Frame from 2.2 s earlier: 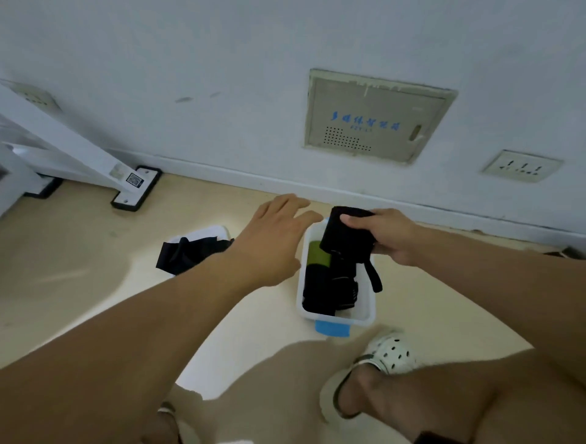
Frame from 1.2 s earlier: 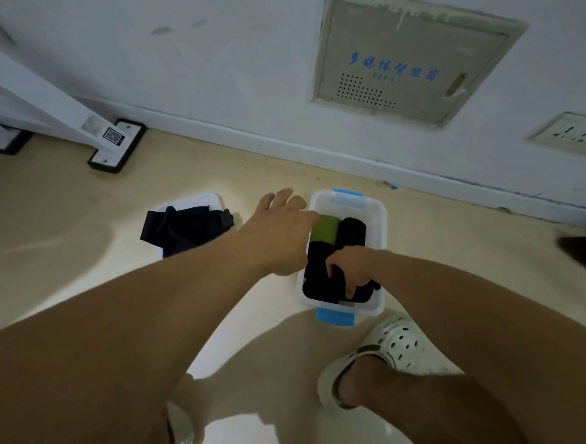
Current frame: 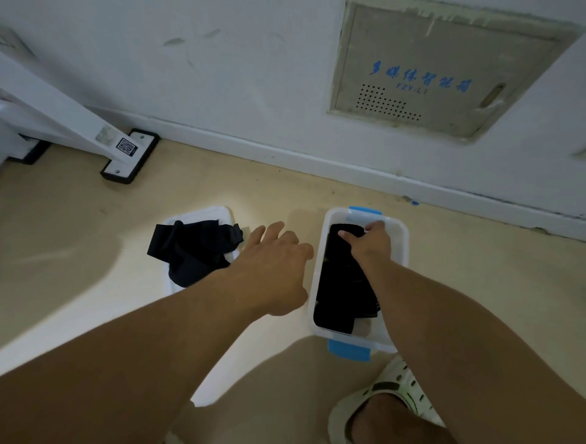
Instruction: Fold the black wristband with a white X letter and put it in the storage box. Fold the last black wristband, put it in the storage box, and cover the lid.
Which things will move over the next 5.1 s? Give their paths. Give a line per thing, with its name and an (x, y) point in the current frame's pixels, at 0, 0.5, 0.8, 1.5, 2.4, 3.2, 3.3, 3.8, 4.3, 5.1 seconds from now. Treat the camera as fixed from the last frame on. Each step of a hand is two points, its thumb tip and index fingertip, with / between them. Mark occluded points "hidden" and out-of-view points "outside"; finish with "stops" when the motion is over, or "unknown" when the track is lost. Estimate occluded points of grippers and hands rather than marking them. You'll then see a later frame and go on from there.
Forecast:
black XUEYING wristband bundle: (194, 247) (194, 247) (194, 247) (188, 248) (77, 228) (212, 302) (199, 305) (187, 292) (173, 295) (157, 291)
left hand: (305, 285)/(315, 245) (294, 287)/(299, 242) (227, 285)/(222, 265) (107, 291)/(107, 254) (118, 296)/(43, 174) (169, 289)/(167, 295) (148, 266)/(134, 278) (117, 241)/(98, 257) (151, 334)/(144, 214) (143, 247)/(133, 277)
right hand: (342, 231)/(367, 231) (379, 220)/(377, 223) (290, 199)/(290, 203) (191, 273)/(200, 268) outside (235, 280)/(247, 293) (287, 302)/(310, 292) (216, 286)/(214, 273) (159, 284)/(173, 240) (185, 258)/(183, 234)

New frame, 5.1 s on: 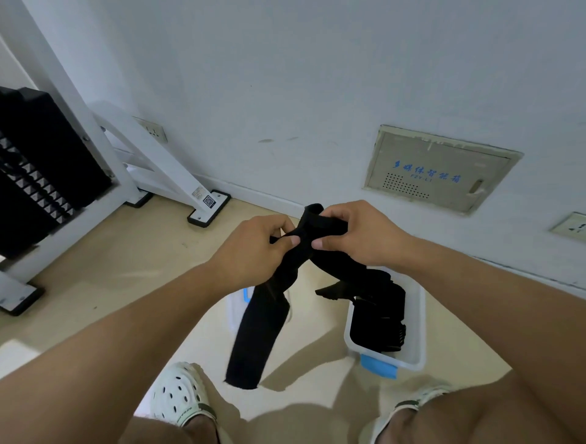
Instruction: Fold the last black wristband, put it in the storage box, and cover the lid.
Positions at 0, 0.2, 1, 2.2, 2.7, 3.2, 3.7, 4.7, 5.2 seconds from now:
black XUEYING wristband bundle: (302, 255) (303, 252) (291, 246) (288, 266) (301, 267) (287, 266) (301, 269) (315, 263) (306, 268)
left hand: (297, 235)/(294, 246) (296, 233)/(291, 244) (258, 216)/(259, 216) (289, 213)/(281, 214) (298, 237)/(290, 228) (295, 242)/(291, 236) (305, 243)/(295, 237) (306, 219)/(311, 215) (304, 216)/(307, 215)
right hand: (313, 243)/(313, 232) (317, 238)/(314, 231) (313, 248)/(302, 227) (294, 243)/(283, 234) (330, 185)/(295, 219) (307, 233)/(304, 238) (321, 226)/(321, 191) (325, 208)/(318, 203) (320, 200)/(309, 199)

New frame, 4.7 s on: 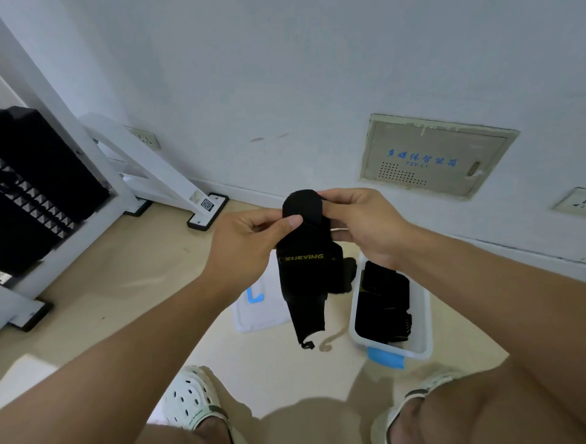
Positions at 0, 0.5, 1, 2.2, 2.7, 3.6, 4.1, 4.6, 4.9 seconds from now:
black XUEYING wristband bundle: (307, 261) (298, 266) (302, 261) (321, 262) (319, 272) (323, 269) (317, 262) (309, 246) (310, 247)
left hand: (294, 217)/(299, 213) (292, 215)/(296, 213) (296, 218)/(297, 214) (322, 235)/(323, 246) (325, 245)/(321, 250) (324, 259)/(319, 239) (318, 238)/(310, 249) (293, 224)/(308, 239) (289, 227)/(305, 234)
right hand: (313, 204)/(306, 200) (307, 197)/(296, 197) (305, 208)/(301, 188) (320, 195)/(314, 177) (313, 213)/(310, 222) (316, 237)/(321, 241) (319, 259)/(309, 230) (304, 266)/(290, 214) (303, 259)/(288, 220)

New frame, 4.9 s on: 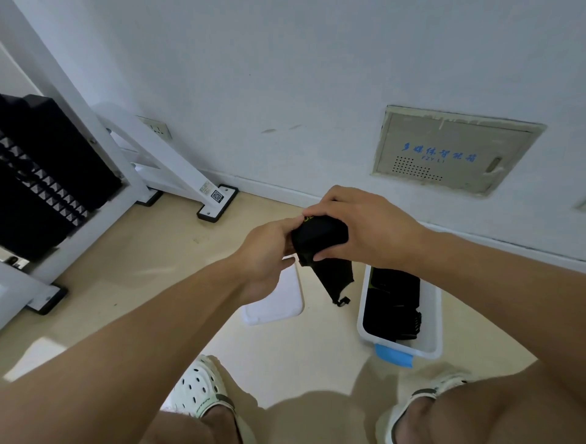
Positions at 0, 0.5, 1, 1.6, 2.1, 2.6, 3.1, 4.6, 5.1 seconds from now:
black XUEYING wristband bundle: (322, 243) (331, 237) (325, 237) (325, 230) (319, 222) (303, 213) (305, 209) (305, 240) (312, 215)
left hand: (300, 221)/(317, 229) (331, 234)/(321, 229) (317, 210)/(318, 225) (324, 216)/(316, 216) (327, 207)/(315, 205) (297, 188)/(281, 182) (301, 190)/(283, 188) (312, 212)/(310, 236) (302, 192)/(325, 213)
right hand: (314, 254)/(300, 214) (316, 252)/(331, 229) (321, 262)/(307, 207) (308, 247)/(315, 214) (302, 253)/(307, 191) (311, 209)/(326, 167) (305, 229)/(307, 181) (285, 273)/(299, 189) (286, 243)/(317, 160)

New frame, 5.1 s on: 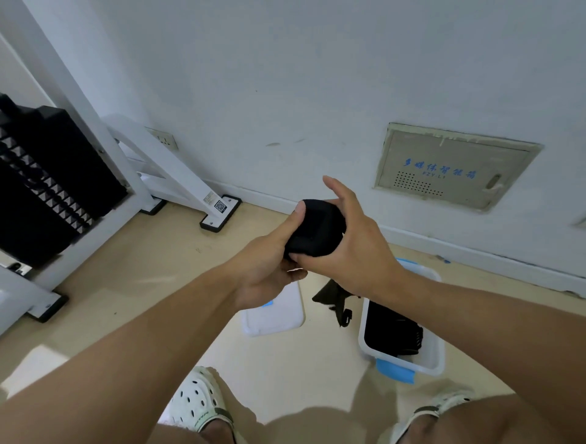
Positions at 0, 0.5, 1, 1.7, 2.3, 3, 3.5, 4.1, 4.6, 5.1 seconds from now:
black XUEYING wristband bundle: (317, 229) (317, 245) (318, 241) (317, 245) (315, 246) (318, 243) (323, 239) (318, 240) (329, 237) (320, 246)
left hand: (307, 207)/(329, 227) (327, 256)/(317, 249) (318, 237)/(323, 246) (326, 237)/(309, 223) (326, 254)/(311, 234) (333, 252)/(322, 234) (323, 241)/(324, 237) (333, 251)/(321, 235) (328, 239)/(337, 239) (336, 257)/(329, 254)
right hand: (292, 256)/(322, 176) (317, 272)/(313, 184) (299, 282)/(315, 189) (306, 285)/(307, 207) (305, 277)/(306, 214) (309, 276)/(313, 236) (305, 271)/(313, 221) (301, 275)/(310, 213) (307, 283)/(325, 194) (319, 282)/(313, 219)

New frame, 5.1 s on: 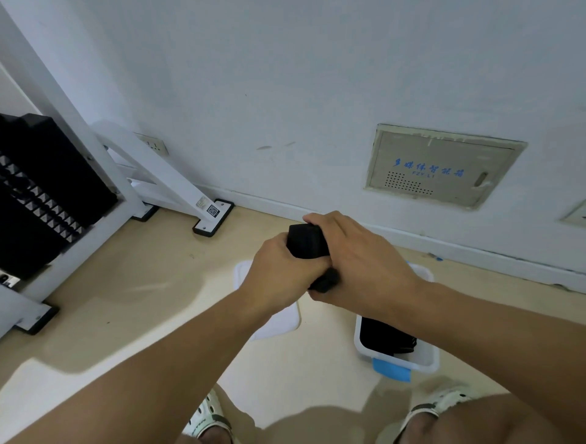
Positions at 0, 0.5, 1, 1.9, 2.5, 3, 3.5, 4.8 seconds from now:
black XUEYING wristband bundle: (311, 249) (311, 252) (306, 246) (323, 254) (321, 256) (310, 249) (321, 239) (388, 265)
left hand: (328, 259)/(321, 256) (322, 254)/(328, 249) (324, 264)/(328, 246) (318, 244)/(320, 235) (330, 228)/(315, 232) (310, 219)/(292, 227) (317, 223)/(319, 223) (370, 247)/(377, 243)
right hand: (312, 285)/(304, 223) (298, 288)/(301, 230) (311, 279)/(312, 218) (324, 253)/(320, 243) (324, 258)/(323, 243) (319, 261)/(326, 240) (330, 255)/(336, 221) (391, 253)/(385, 258)

